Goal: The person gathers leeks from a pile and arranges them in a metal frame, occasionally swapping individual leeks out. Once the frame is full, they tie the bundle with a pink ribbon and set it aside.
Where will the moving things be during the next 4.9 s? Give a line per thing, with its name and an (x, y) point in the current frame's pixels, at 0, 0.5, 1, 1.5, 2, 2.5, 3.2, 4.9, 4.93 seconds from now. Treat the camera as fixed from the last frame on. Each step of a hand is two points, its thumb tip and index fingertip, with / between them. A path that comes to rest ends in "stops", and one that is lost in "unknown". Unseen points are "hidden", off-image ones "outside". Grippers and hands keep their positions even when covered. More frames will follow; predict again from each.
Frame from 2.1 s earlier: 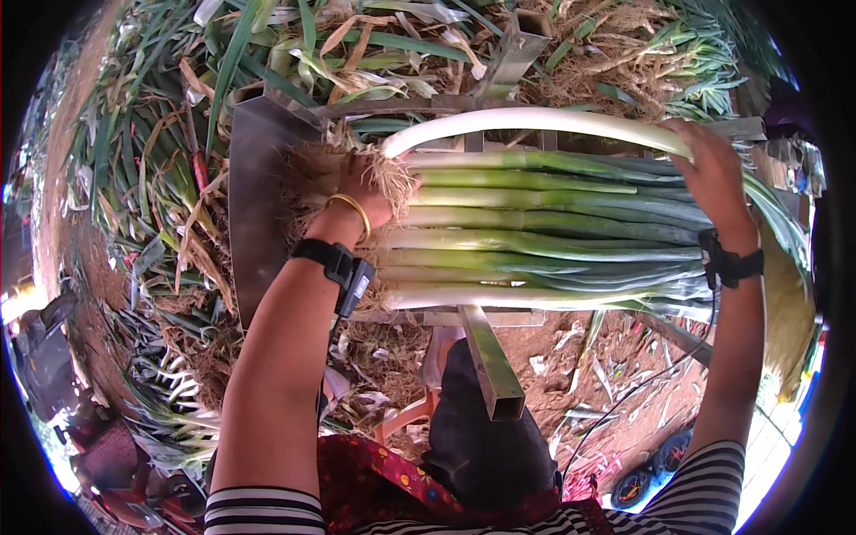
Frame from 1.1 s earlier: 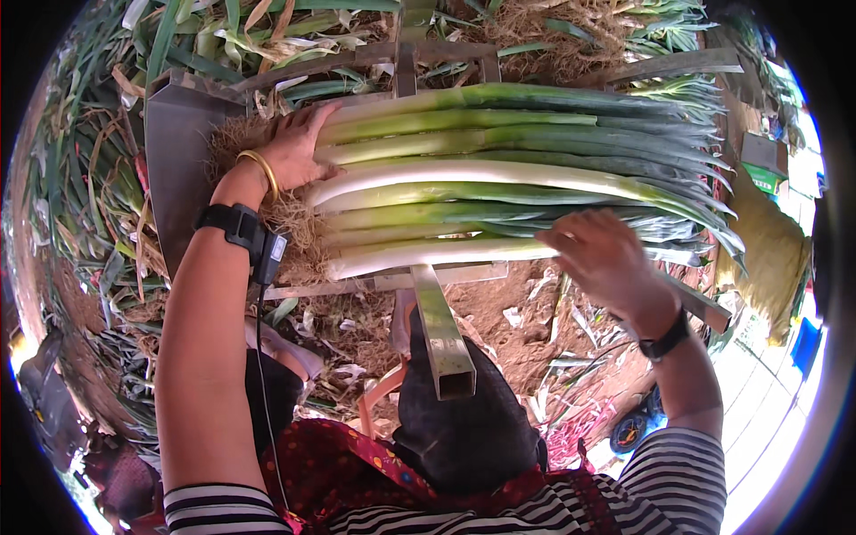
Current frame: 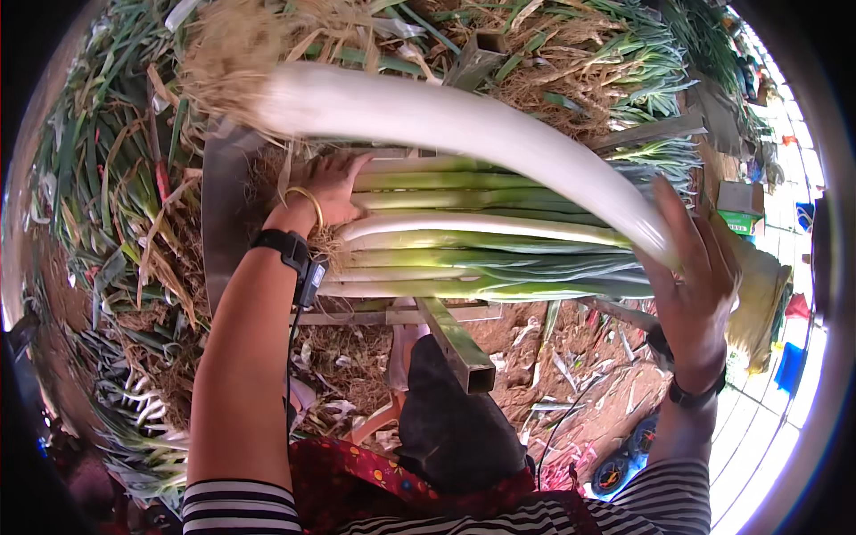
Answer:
curved white-stemmed leek: (508, 226) (508, 226) (508, 226) (508, 226) (508, 226) (508, 226) (508, 226) (477, 117) (471, 124)
long white-stemmed leek: (535, 147) (494, 176) (494, 114) (472, 140) (523, 158) (501, 130) (471, 144) stops
left hand: (363, 218)/(367, 156) (373, 219)/(377, 152) (363, 216)/(374, 155) (365, 214)/(373, 155) (350, 218)/(355, 155) (351, 215)/(367, 155) (367, 167)/(357, 122) (362, 166)/(349, 143) (356, 162)/(340, 144)
right hand: (638, 240)/(646, 185) (550, 197)/(544, 163) (557, 125)/(538, 88) (513, 150)/(511, 123) (561, 168)/(547, 130) (519, 140)/(502, 113) (494, 146)/(482, 135) (536, 131)/(535, 112) (508, 133)/(505, 114)

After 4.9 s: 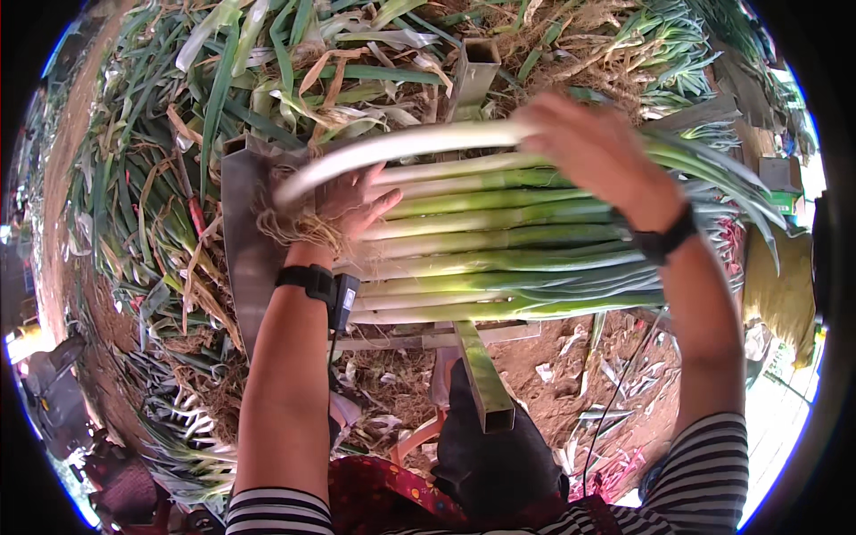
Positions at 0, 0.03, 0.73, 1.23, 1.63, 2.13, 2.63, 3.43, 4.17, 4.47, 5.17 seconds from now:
curved white-stemmed leek: (495, 134) (491, 141) (481, 151) (485, 153) (476, 159) (474, 157) (483, 157) (528, 162) hidden hidden hidden
metal frame of leeks: (468, 247) (468, 247) (468, 247) (468, 247) (468, 247) (468, 247) (468, 247) (468, 247) (527, 234) (525, 212) (545, 219)
orange plastic stool: (419, 436) (419, 436) (419, 436) (419, 436) (419, 436) (419, 436) (419, 436) hidden hidden hidden (417, 416)
left hand: (392, 191)/(378, 168) (386, 188)/(370, 170) (299, 192)/(312, 194) (405, 216)/(392, 204) (441, 197)/(409, 173) (376, 179)/(350, 159) (378, 171)/(360, 157) (302, 453)/(278, 418) (341, 460)/(327, 437) (417, 402)/(411, 393) (431, 398)/(428, 390)
right hand: (556, 142)/(553, 121) (529, 147)/(525, 126) (498, 152)/(507, 140) (495, 152)/(508, 139) (493, 158)/(507, 147) (491, 156)/(502, 147) (496, 156)/(503, 140) (721, 303)/(726, 282) (694, 349)/(693, 343) (684, 352)/(691, 352) (677, 387)/(678, 381)

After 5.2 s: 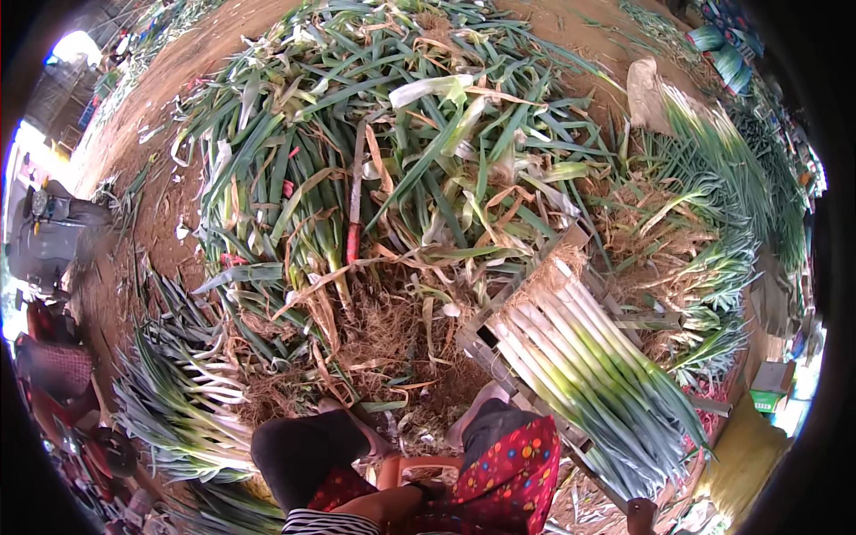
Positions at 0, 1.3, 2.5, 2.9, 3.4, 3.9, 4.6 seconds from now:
orange plastic stool: (417, 475) (413, 456) stops
handful of dry leek peelings: hidden (451, 247) (448, 126) (469, 193) (458, 110) (405, 48) (430, 59)
left hand: (441, 464)/(438, 459) (424, 420)/(432, 402) (406, 368)/(413, 366) (396, 384)/(403, 380) (379, 389)/(384, 388) (207, 469)/(211, 468) (157, 286)/(173, 292)
right hand: (628, 505)/(630, 503) (634, 445)/(635, 435) (444, 33)/(447, 33) (436, 210)/(458, 218) (429, 54)/(445, 61) (462, 25)/(476, 37) (671, 158)/(668, 183)

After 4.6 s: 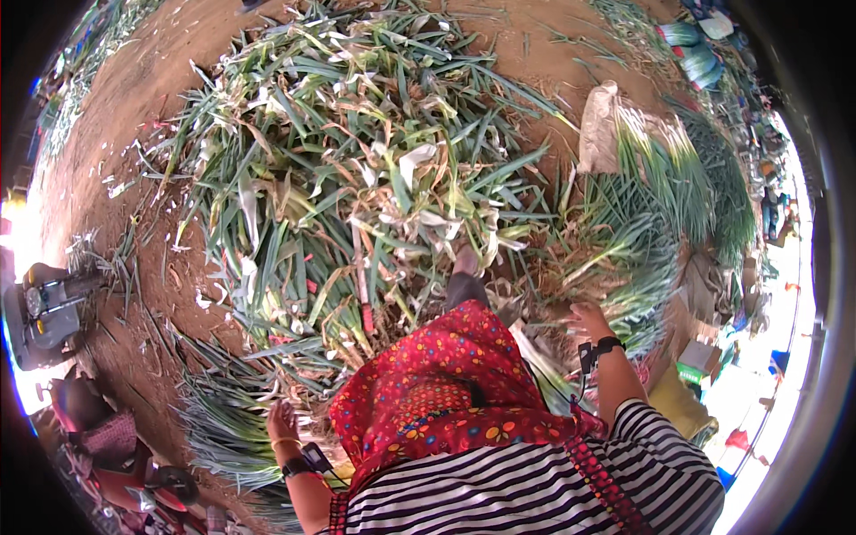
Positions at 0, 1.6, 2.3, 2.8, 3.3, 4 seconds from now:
bunch of green leaf scraps: hidden hidden (438, 157) (392, 105) (402, 74) hidden
pink ribbon: hidden (391, 129) (391, 129) (391, 129) (391, 129) (381, 146)
left hand: (275, 402)/(280, 398) (268, 75)/(273, 72) (404, 214)/(396, 221) (326, 98)/(328, 100) (346, 71)/(334, 68) (465, 223)/(466, 223)
right hand: (572, 304)/(570, 307) (432, 12)/(422, 18) (456, 149)/(460, 168) (387, 62)/(380, 71) (427, 21)/(416, 34) (393, 132)/(395, 134)

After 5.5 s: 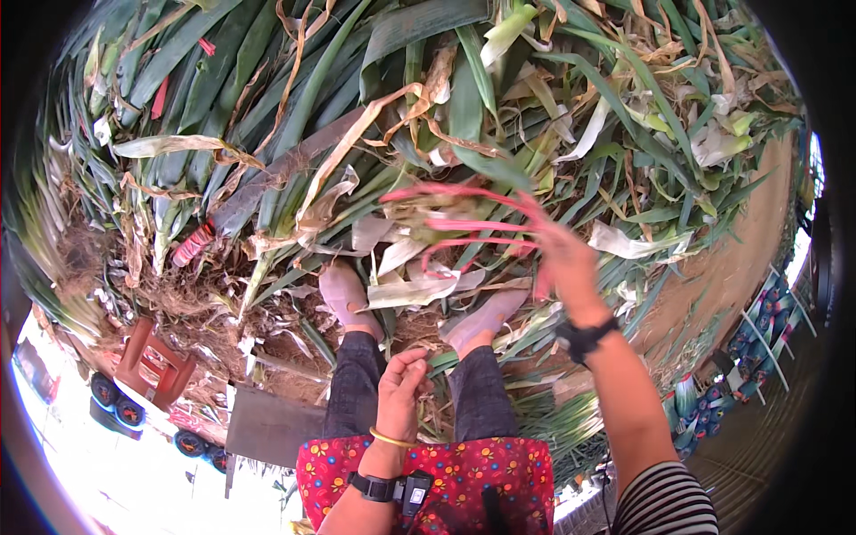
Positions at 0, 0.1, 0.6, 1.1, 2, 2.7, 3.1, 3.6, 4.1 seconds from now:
pink ribbon: (481, 225) (581, 230) (487, 317) (491, 396) (472, 376) (449, 370) (430, 370) (399, 373) (421, 362)
left hand: (419, 361)/(422, 352) (428, 361)/(431, 351) (486, 411)/(482, 357) (485, 424)/(486, 427) (475, 405)/(475, 404) (480, 397)/(481, 395) (470, 398)/(474, 399) (465, 380)/(470, 389) (463, 369)/(468, 371)
right hand: (546, 245)/(544, 233) (648, 277)/(647, 262) (487, 386)/(483, 374) (405, 218)/(375, 197) (548, 187)/(516, 142) outside outside outside/(375, 1) (352, 2)/(361, 8)

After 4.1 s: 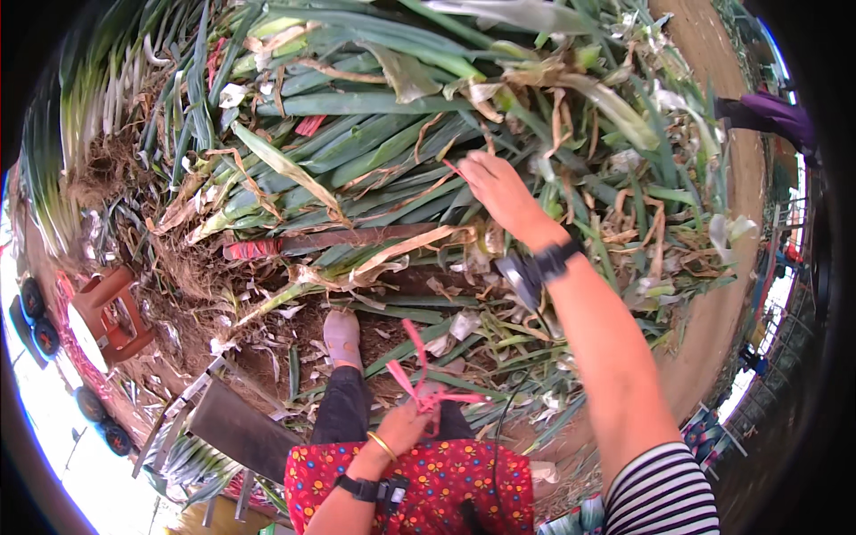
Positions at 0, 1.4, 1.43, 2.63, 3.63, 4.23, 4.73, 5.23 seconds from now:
pink ribbon: (425, 388) hidden hidden hidden hidden outside hidden hidden

